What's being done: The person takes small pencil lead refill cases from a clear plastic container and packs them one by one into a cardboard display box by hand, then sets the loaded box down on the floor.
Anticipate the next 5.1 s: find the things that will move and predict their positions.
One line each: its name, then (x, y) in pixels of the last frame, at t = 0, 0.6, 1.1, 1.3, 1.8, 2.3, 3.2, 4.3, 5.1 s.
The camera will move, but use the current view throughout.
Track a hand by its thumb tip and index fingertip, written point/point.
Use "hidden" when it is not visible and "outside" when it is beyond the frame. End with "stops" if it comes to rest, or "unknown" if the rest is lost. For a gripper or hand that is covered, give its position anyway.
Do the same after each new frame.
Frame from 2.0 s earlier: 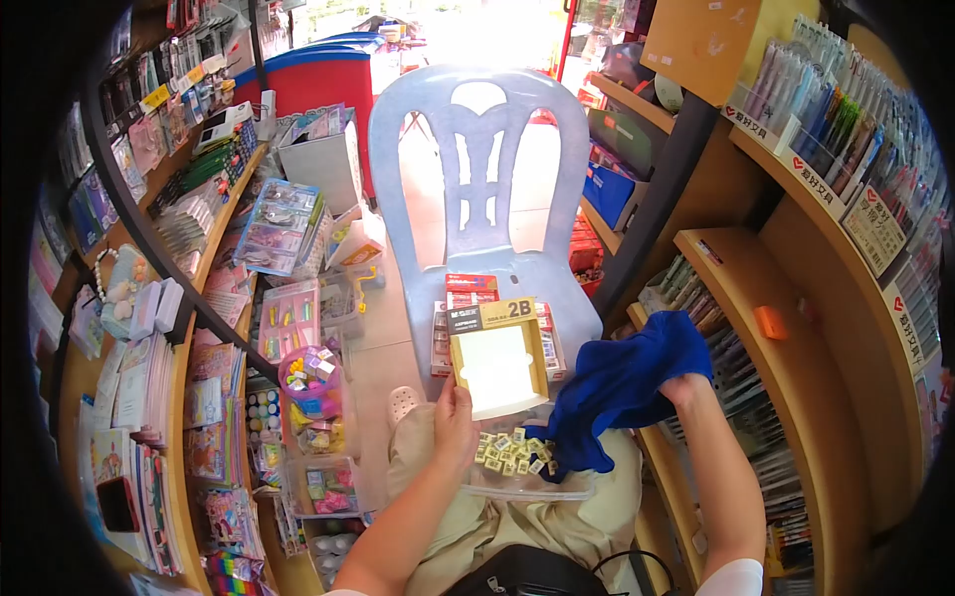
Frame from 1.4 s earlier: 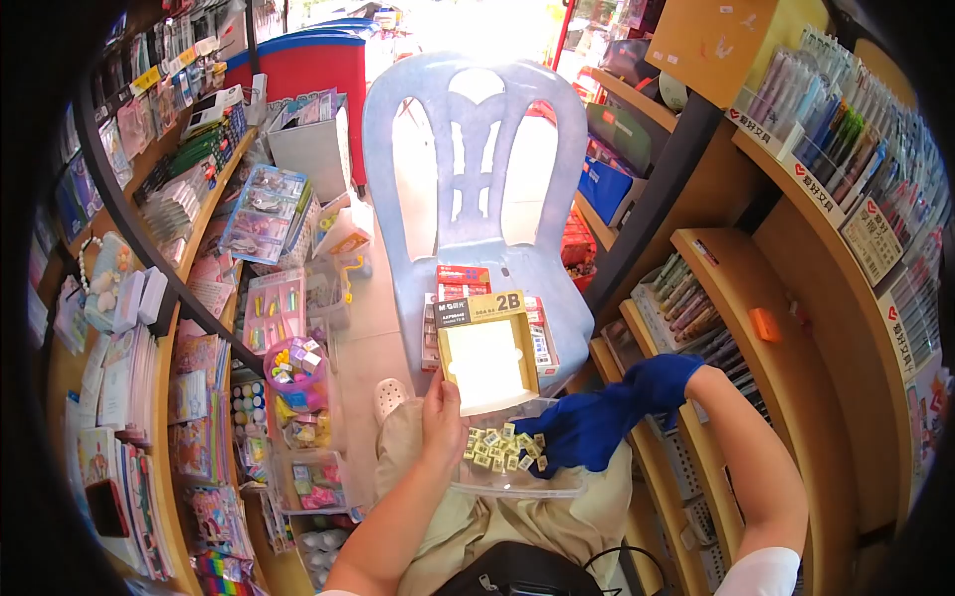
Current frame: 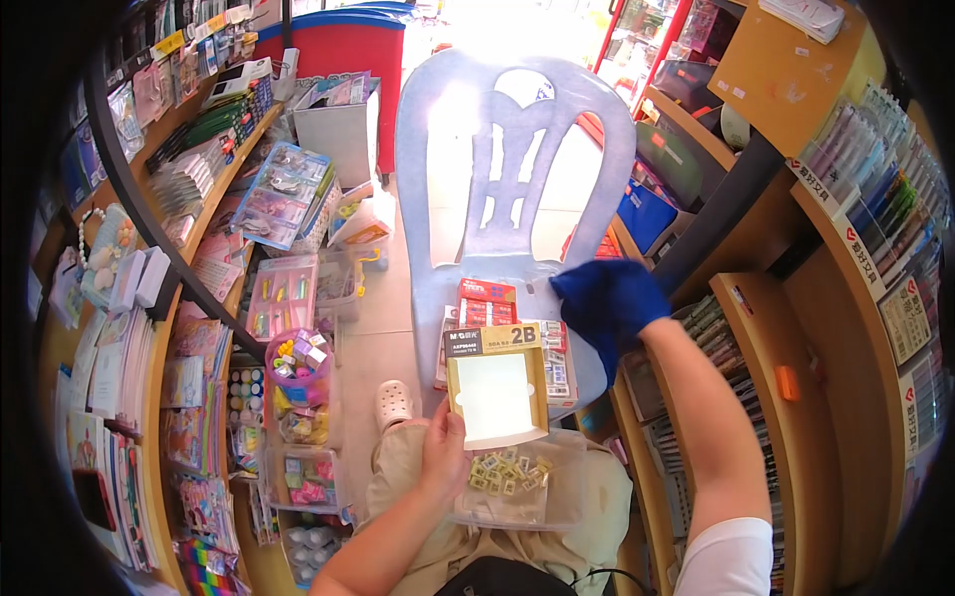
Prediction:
blue cloth: (607, 308) (589, 337) stops
yellow cardboard 2B display box: (497, 389) (488, 385) (503, 399) (505, 397) (525, 405) (536, 423) stops
small yellow 2B case: hidden hidden hidden hidden (543, 433) (530, 413) (532, 418) (496, 405) (495, 411)
left hand: (452, 409)/(461, 391) (437, 403)/(469, 392) (453, 416)/(476, 404) (455, 415)/(477, 404) (489, 421)/(501, 403) (517, 444)/(516, 418) (500, 431)/(514, 412) (492, 428)/(508, 407) (499, 431)/(507, 408)
right hand: (588, 284)/(580, 274) (601, 408)/(603, 407) (520, 475)/(515, 461) (540, 479)/(541, 468) (537, 446)/(552, 426) (528, 426)/(540, 407) (529, 430)/(542, 421) (512, 422)/(510, 412) (506, 430)/(504, 406)

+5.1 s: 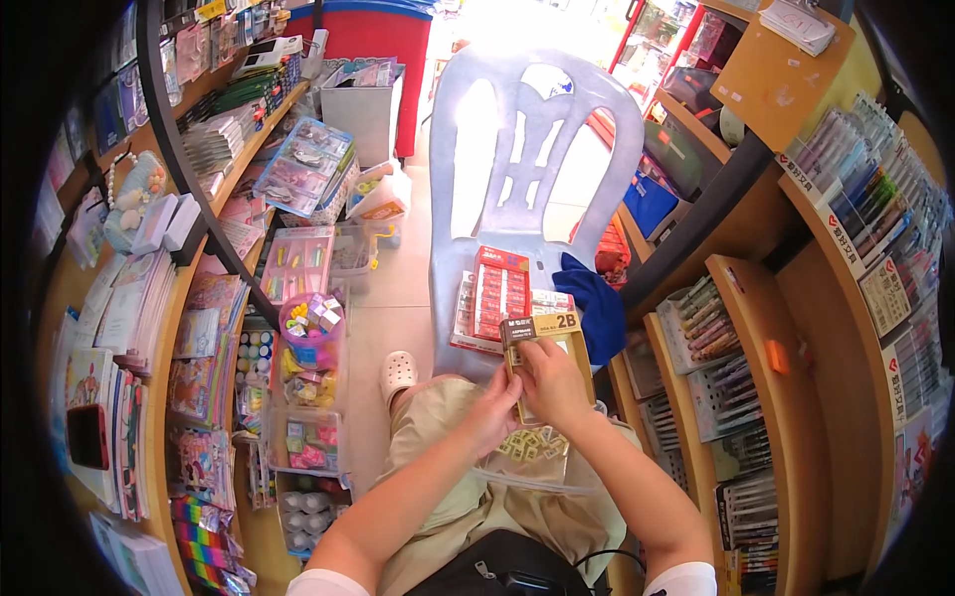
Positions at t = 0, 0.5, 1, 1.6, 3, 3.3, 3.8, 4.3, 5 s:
yellow cardboard 2B display box: (548, 367) (544, 366) (549, 365) (528, 353) (545, 367) (525, 358) (526, 353) (530, 354) (530, 361)
small yellow 2B case: (513, 355) (534, 356) (517, 354) (492, 347) (515, 350) (495, 347) (492, 345) (497, 344) (502, 350)
small yellow 2B case: hidden hidden hidden hidden (528, 349) (507, 342) (502, 340) (506, 341) (512, 345)
small yellow 2B case: hidden hidden hidden hidden hidden hidden hidden (586, 399) (524, 340)
left hand: (515, 374)/(522, 357) (516, 375)/(523, 358) (518, 376)/(525, 359) (498, 364)/(503, 348) (513, 372)/(524, 358) (500, 366)/(512, 352) (498, 365)/(502, 349) (501, 366)/(507, 350) (507, 370)/(513, 355)
right hand: (522, 373)/(522, 349) (543, 358)/(542, 356) (526, 358)/(527, 356) (545, 449)/(545, 436) (521, 364)/(530, 351) (542, 365)/(554, 365) (516, 439)/(516, 421) (592, 404)/(589, 396) (530, 342)/(531, 338)

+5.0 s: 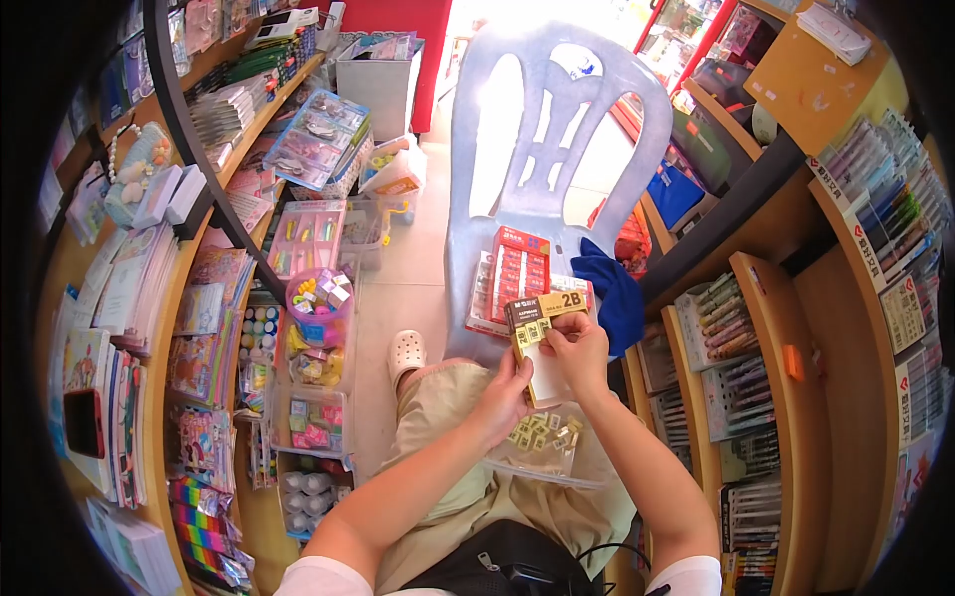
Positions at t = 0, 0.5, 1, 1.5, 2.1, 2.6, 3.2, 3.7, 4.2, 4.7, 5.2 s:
small yellow 2B case: hidden hidden hidden hidden (564, 340) (556, 331) (553, 329) (554, 327) (541, 321) stops
right hand: (550, 329)/(551, 326) (571, 420)/(566, 413) (546, 420)/(542, 414) (551, 421)/(553, 419) (568, 343)/(573, 339) (567, 332)/(569, 326) (562, 337)/(565, 329) (561, 334)/(565, 330) (567, 436)/(551, 418) (540, 422)/(540, 416) (546, 424)/(546, 422)

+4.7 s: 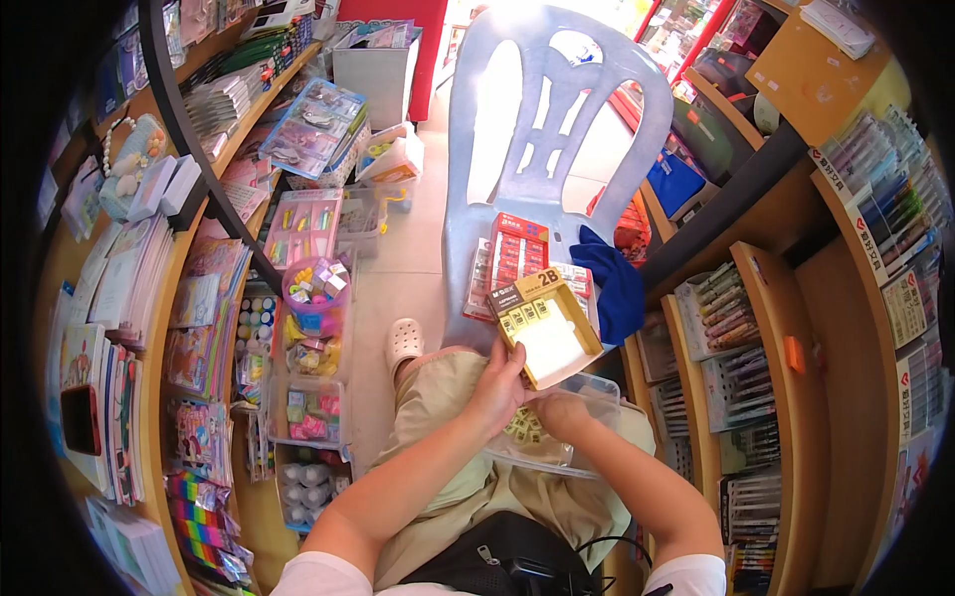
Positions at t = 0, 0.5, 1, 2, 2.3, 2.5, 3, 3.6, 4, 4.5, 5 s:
small yellow 2B case: hidden hidden (607, 371) (565, 314) (552, 303) (552, 306) (551, 306) (554, 303) (564, 306) stops
small yellow 2B case: hidden hidden hidden hidden hidden hidden hidden (578, 411) (548, 343) (531, 343) (526, 338)
left hand: (519, 341)/(519, 324) (517, 344)/(519, 324) (520, 345)/(523, 328) (527, 352)/(527, 332) (517, 345)/(520, 327) (520, 345)/(520, 327) (518, 345)/(520, 326) (529, 352)/(520, 326) (543, 362)/(527, 330) stops
right hand: (539, 411)/(539, 405) (545, 413)/(545, 412) (617, 373)/(612, 362) (573, 315)/(571, 306) (593, 366)/(594, 364) (552, 430)/(557, 414) (531, 432)/(531, 392) (575, 424)/(592, 406) (544, 353)/(562, 347) (538, 354)/(548, 342) (533, 354)/(552, 344)

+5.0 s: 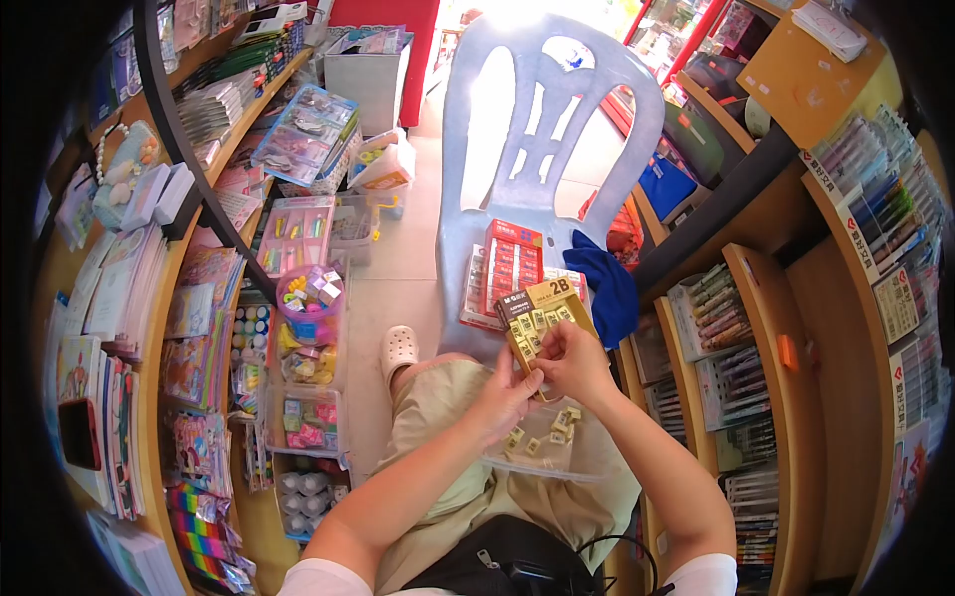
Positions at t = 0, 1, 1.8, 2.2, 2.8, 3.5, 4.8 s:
small yellow 2B case: hidden hidden (560, 340) (541, 335) stops
right hand: (531, 360)/(550, 349) (555, 433)/(552, 431) (562, 346)/(571, 336) (547, 343)/(553, 332) (544, 346)/(548, 340) (550, 338)/(551, 334) (566, 425)/(565, 413)

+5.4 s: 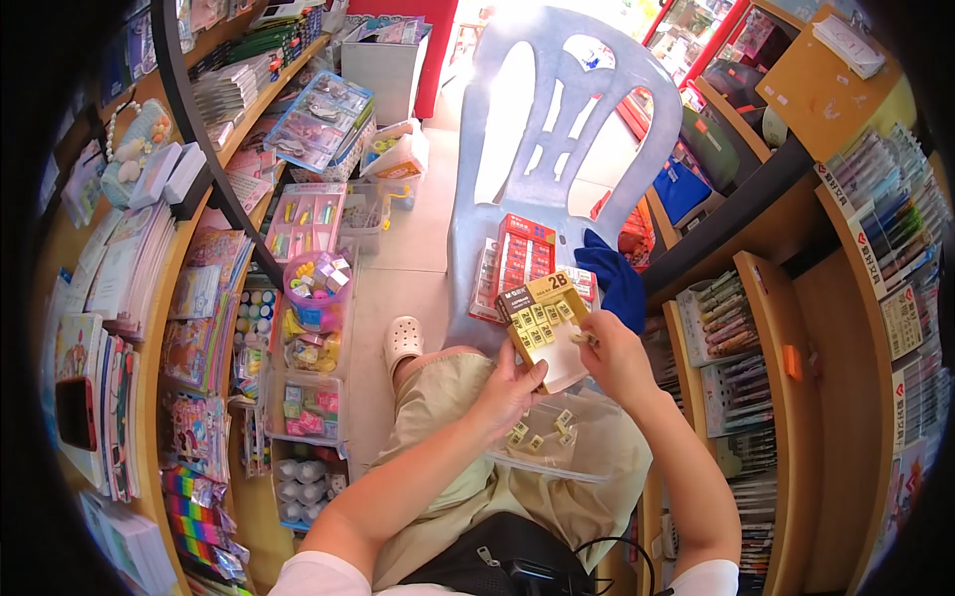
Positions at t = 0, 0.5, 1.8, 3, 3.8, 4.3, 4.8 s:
yellow cardboard 2B display box: (551, 332) (549, 332) (552, 334) (560, 340) (565, 345) stops
small yellow 2B case: (518, 323) (518, 322) (520, 323) (528, 327) (534, 329) stops
small yellow 2B case: (528, 317) (527, 318) (529, 319) (539, 322) (545, 326) stops
small yellow 2B case: (539, 313) (539, 313) (540, 314) (549, 318) (556, 323) stops
small yellow 2B case: (552, 313) (551, 312) (552, 313) hidden hidden (576, 323) (576, 321)
small yellow 2B case: (564, 308) (562, 307) (564, 308) hidden hidden hidden (589, 319)
small yellow 2B case: (537, 337) (537, 335) (537, 335) (545, 342) (551, 344) stops
small yellow 2B case: (548, 332) (548, 331) (549, 332) (557, 337) (562, 341) stops
small yellow 2B case: hidden hidden (579, 325) hidden hidden (592, 342) (591, 341)
right hand: (585, 344)/(588, 326) (568, 344)/(566, 330) (589, 332)/(591, 320) (577, 347)/(566, 319) (582, 349)/(576, 323) (606, 362)/(594, 323) (604, 353)/(596, 323)

